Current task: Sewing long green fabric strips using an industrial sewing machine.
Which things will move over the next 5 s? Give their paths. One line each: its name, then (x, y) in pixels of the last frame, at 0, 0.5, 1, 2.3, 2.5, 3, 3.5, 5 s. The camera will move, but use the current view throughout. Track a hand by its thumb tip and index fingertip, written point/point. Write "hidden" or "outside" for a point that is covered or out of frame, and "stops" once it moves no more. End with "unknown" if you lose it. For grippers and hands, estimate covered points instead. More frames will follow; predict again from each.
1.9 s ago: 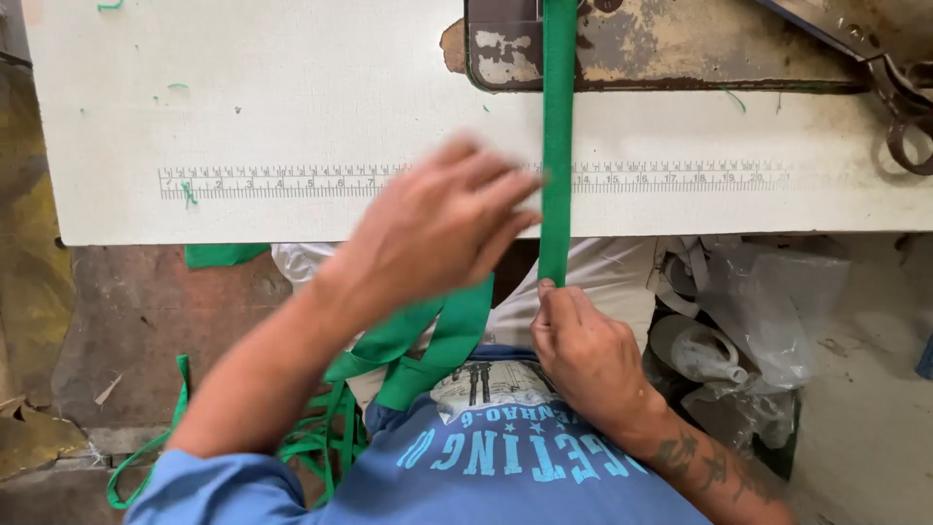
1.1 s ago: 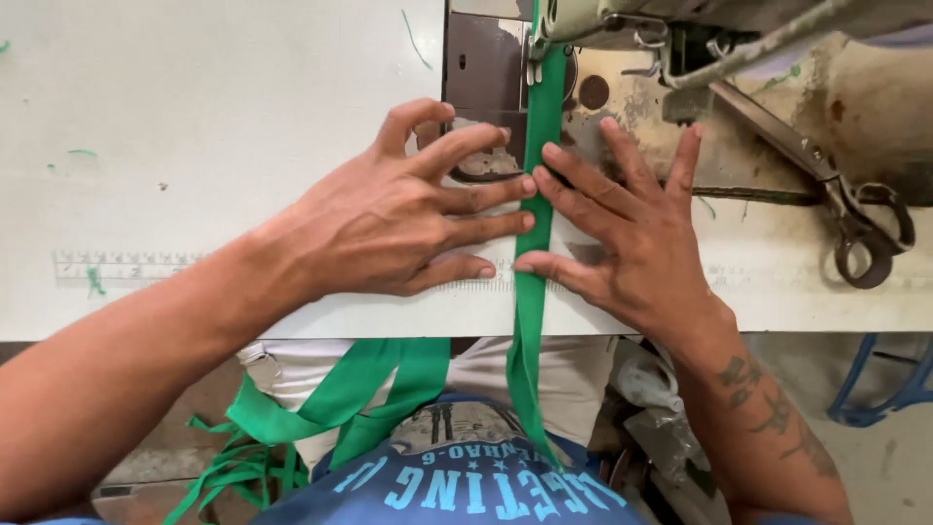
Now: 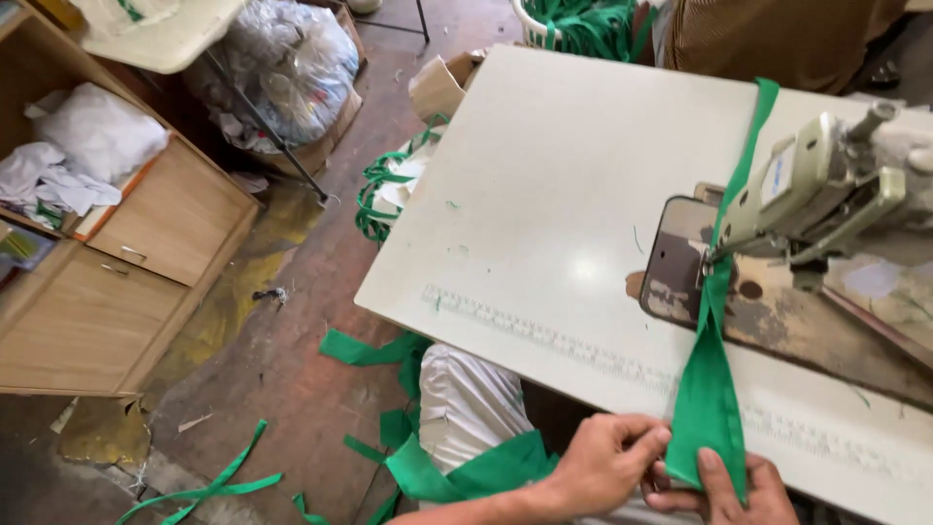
green fabric strip: (713, 299) (724, 351) (727, 354) (712, 302) (710, 284) (724, 292) (730, 316) (722, 287)
left hand: (670, 433)/(669, 460) (667, 454)/(671, 436) (656, 470)/(675, 450) (663, 389)/(694, 364) (669, 369)/(701, 341) (681, 382)/(704, 333) (669, 445)/(691, 398) (684, 362)/(710, 330)
right hand: (707, 450)/(698, 454) (678, 464)/(701, 465) (685, 472)/(689, 446) (671, 395)/(698, 330) (685, 374)/(702, 310) (681, 410)/(718, 391) (704, 411)/(701, 405) (674, 402)/(686, 382)

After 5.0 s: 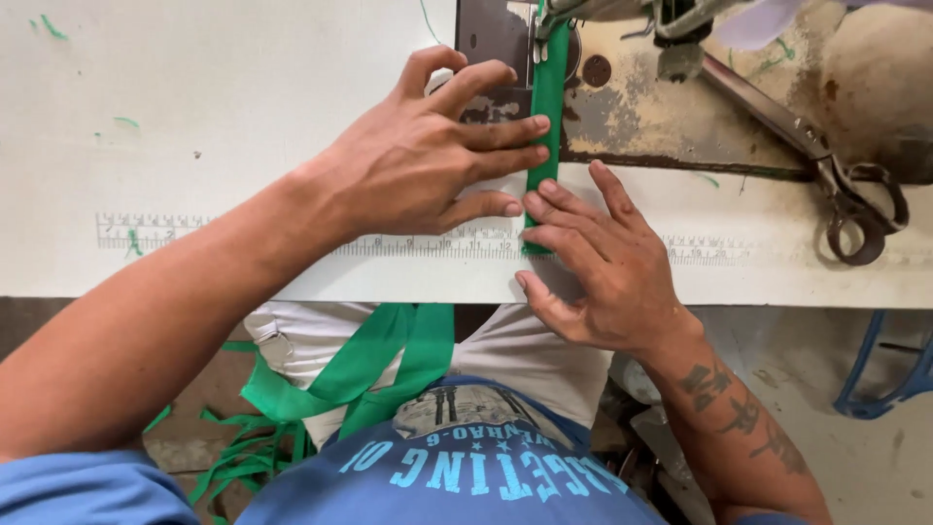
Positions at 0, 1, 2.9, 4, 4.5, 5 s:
green fabric strip: (548, 109) (547, 95) outside stops
green fabric strip: (372, 365) (372, 365) (372, 365) (468, 357) (435, 416) (480, 449)
left hand: (521, 208)/(549, 145) (519, 181)/(547, 122) (265, 183)/(280, 198) (347, 419)/(319, 385) (440, 381)/(374, 380) (471, 456)/(547, 512)
right hand: (517, 265)/(527, 236) (528, 199)/(533, 173) (556, 329)/(548, 311) (536, 347)/(526, 305) (508, 375)/(491, 260) (581, 406)/(510, 344)

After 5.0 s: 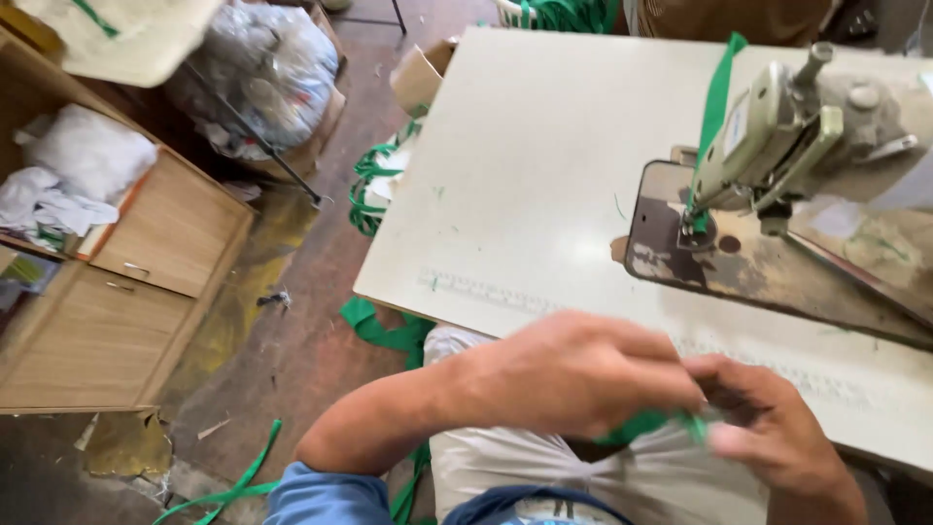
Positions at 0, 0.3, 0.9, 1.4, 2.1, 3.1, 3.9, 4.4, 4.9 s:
green fabric strip: (641, 427) (661, 419) (663, 399) (652, 394) (658, 379) (709, 435) (709, 385) (748, 344) (703, 445)
left hand: (645, 390)/(697, 419) (709, 383)/(738, 382) (707, 364)/(747, 329) (692, 344)/(706, 340) (688, 331)/(700, 333) (715, 421)/(767, 392) (775, 313)/(771, 264) (730, 405)/(748, 277) (577, 446)/(569, 431)
right hand: (724, 413)/(668, 378) (699, 419)/(690, 402) (706, 372)/(699, 385) (693, 367)/(681, 360) (685, 364)/(673, 363) (739, 438)/(693, 437) (706, 355)/(735, 339) (717, 351)/(703, 355) (805, 507)/(834, 396)

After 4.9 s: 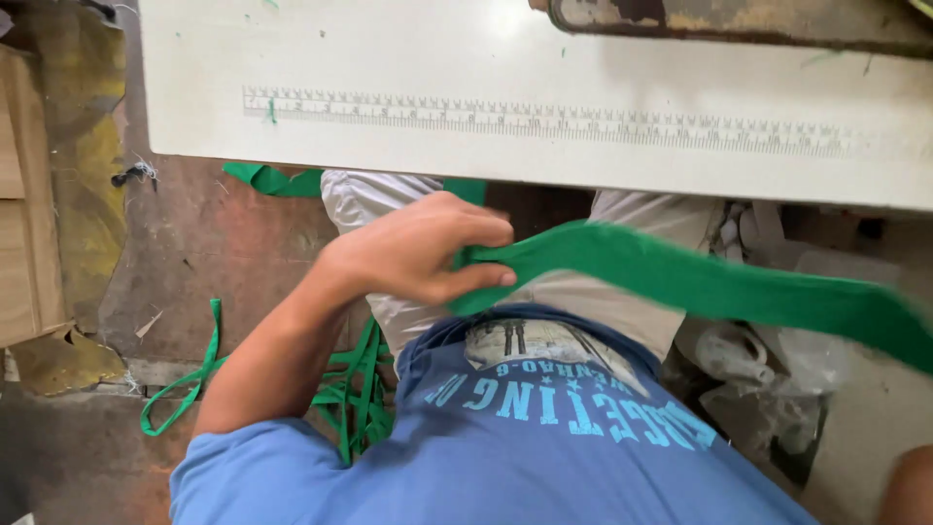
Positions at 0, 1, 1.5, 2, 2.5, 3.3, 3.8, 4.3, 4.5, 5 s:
green fabric strip: (656, 270) (523, 234) (587, 208) (666, 143) (709, 125) (746, 149) (713, 206) (609, 205) (611, 199) (622, 198)
left hand: (510, 292)/(499, 276) (476, 183)/(496, 124) (639, 119)/(688, 121) (651, 53)/(684, 81) (715, 128)/(681, 59) (722, 48)/(774, 78) (713, 100)/(721, 103) (590, 147)/(584, 142) (588, 148)/(586, 126) (617, 187)/(591, 165)
right hand: (768, 315)/(829, 174) (569, 260)/(578, 249) (582, 162)/(581, 154) (621, 136)/(656, 97) (660, 102)/(635, 129) (649, 160)/(632, 148) (625, 230)/(614, 214) (575, 231)/(575, 230) (579, 230)/(572, 237) (594, 245)/(584, 235)

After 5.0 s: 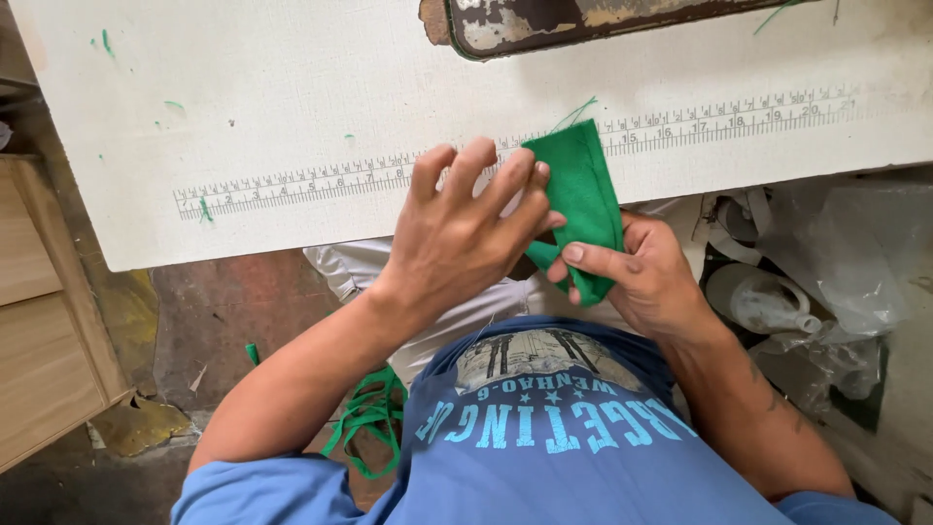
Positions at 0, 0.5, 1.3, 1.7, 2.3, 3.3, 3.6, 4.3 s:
green fabric strip: (580, 204) (586, 200) (564, 198) (559, 193) (553, 197) (559, 139) (557, 103) (558, 98)
left hand: (563, 204)/(532, 184) (575, 212)/(541, 168) (545, 174)/(543, 149) (558, 134)/(533, 146) (552, 137)/(528, 108) (544, 149)/(541, 74) (546, 47)/outside (545, 63)/outside
right hand: (565, 254)/(556, 242) (565, 246)/(564, 235) (585, 222)/(574, 198) (578, 223)/(564, 194) (572, 229)/(579, 182) (546, 129)/(549, 52) (557, 31)/outside (565, 25)/outside

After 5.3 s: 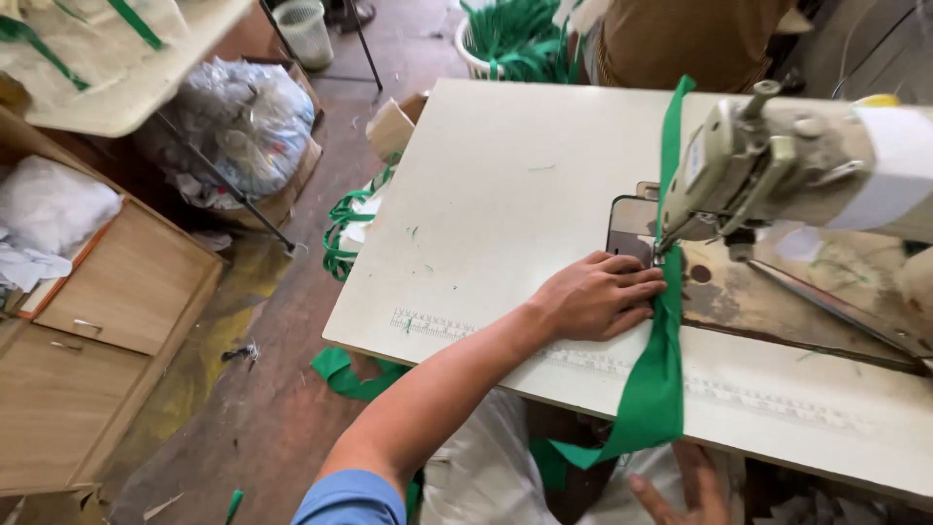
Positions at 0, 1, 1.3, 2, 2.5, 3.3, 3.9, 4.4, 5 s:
green fabric strip: (653, 379) (648, 424) (655, 417) (659, 406) (662, 377) (669, 338) (665, 357) (654, 479) (653, 470)
left hand: (653, 313)/(667, 284) (628, 463)/(630, 473) (654, 475)/(634, 478) (621, 467)/(638, 468) (639, 393)/(667, 359) (642, 339)/(669, 314) (648, 326)/(671, 302) (598, 469)/(612, 469) (638, 496)/(638, 509)
right hand: (636, 478)/(679, 443) outside outside (635, 519)/outside (673, 450)/(688, 426) (667, 362)/(671, 298) (584, 458)/(649, 433) outside outside

